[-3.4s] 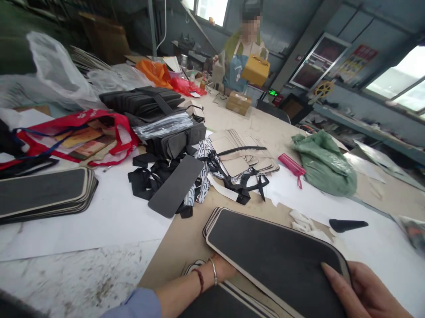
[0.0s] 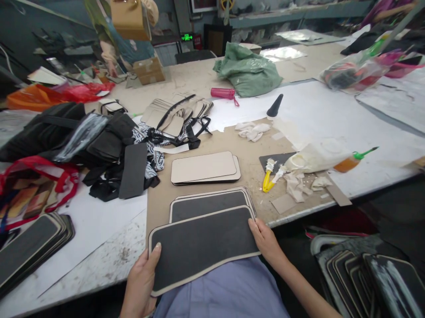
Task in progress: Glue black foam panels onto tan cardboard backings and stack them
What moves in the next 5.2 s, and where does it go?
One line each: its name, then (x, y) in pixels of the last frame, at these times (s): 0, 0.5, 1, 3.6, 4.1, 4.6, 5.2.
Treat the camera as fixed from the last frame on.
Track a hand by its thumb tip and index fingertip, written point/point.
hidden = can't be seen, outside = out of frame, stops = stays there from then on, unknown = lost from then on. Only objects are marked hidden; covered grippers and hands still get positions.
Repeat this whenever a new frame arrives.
black foam panel glued on tan backing: (205, 246) (205, 247) (209, 224) (212, 212) stops
black foam panel with glued side: (397, 286) (397, 286) (397, 286) hidden outside outside (198, 197)
left hand: (163, 247)/(163, 236) (163, 249)/(163, 238) (168, 224)/(171, 218) unknown
right hand: (250, 221)/(255, 232) (250, 226)/(251, 233) (245, 209)/(251, 218) unknown

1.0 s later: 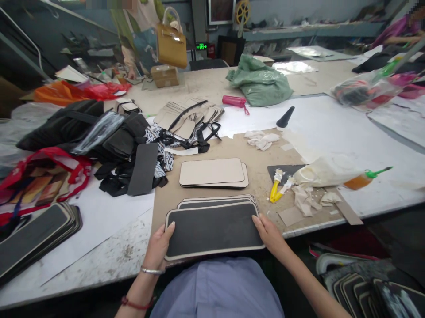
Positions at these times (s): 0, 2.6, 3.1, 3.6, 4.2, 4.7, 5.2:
black foam panel glued on tan backing: (214, 230) (217, 218) stops
black foam panel with glued side: (402, 302) hidden outside outside (224, 202) (160, 189) (207, 169)

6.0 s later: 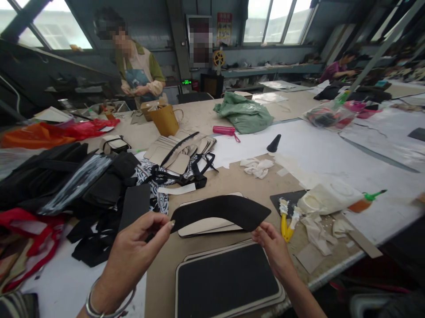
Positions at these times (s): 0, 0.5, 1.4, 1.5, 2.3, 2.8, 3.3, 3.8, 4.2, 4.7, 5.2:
black foam panel with glued side: (221, 211) (209, 222) (213, 212) stops
tan cardboard backing: (209, 224) (209, 224) (209, 224) (209, 224) (209, 224) (209, 224) (209, 224) (209, 224) (209, 224) (212, 213) (210, 211)
left hand: (175, 225)/(170, 225) (172, 220)/(167, 229) (180, 214)/(178, 218) (180, 214)/(179, 219) (181, 215)/(180, 221) (181, 216)/(180, 220) (181, 217)/(179, 217) (184, 212)/(180, 217) (183, 213)/(180, 218) stops
right hand: (257, 226)/(256, 225) (252, 221)/(252, 227) (247, 208)/(246, 211) (247, 208)/(246, 211) (247, 208)/(246, 209) (246, 208)/(246, 210) (246, 208)/(247, 210) (247, 209)/(248, 209) (248, 209)/(248, 209) (250, 206)/(250, 207) (239, 203)/(248, 209)

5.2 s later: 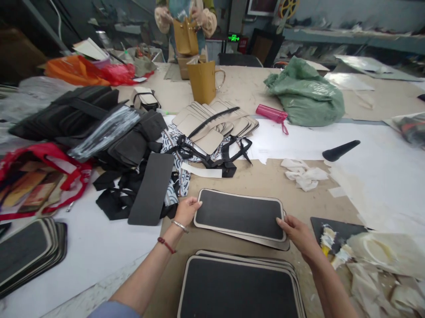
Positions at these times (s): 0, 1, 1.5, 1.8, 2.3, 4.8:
black foam panel with glued side: (240, 215) (239, 309) (241, 306) (242, 305) (236, 304) (210, 261)
tan cardboard backing: (240, 216) outside outside outside (239, 317) (208, 266)
left hand: (203, 202)/(199, 205) (190, 292)/(186, 290) (187, 284)/(180, 289) (186, 284)/(180, 289) (192, 294)/(181, 297) (185, 282)/(183, 280)
right hand: (277, 219)/(286, 229) outside (293, 316)/outside (292, 312)/outside (293, 307)/outside unknown

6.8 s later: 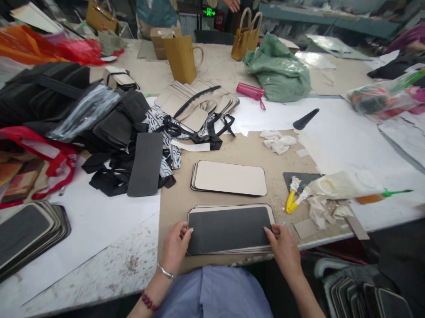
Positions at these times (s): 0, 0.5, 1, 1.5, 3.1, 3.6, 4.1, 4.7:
black foam panel with glued side: (230, 229) (231, 230) (233, 228) (231, 228) hidden hidden (226, 216) (226, 216)
black foam panel with glued side: (84, 112) (84, 112) (84, 112) (84, 112) (84, 112) (85, 109) (51, 114) (175, 181)
left hand: (192, 228)/(190, 227) (190, 226)/(189, 231) (192, 223)/(191, 228) (195, 222)/(192, 227) (99, 186)/(102, 180) (57, 139)/(68, 139) outside (44, 172)/(53, 174)

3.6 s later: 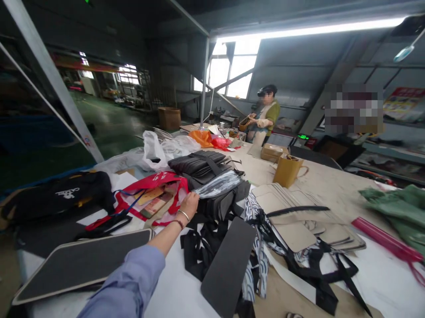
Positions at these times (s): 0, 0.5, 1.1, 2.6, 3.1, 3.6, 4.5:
black foam panel with glued side: (216, 185) (254, 234) outside outside outside outside outside
left hand: (195, 199)/(199, 201) (252, 268)/(236, 248) unknown

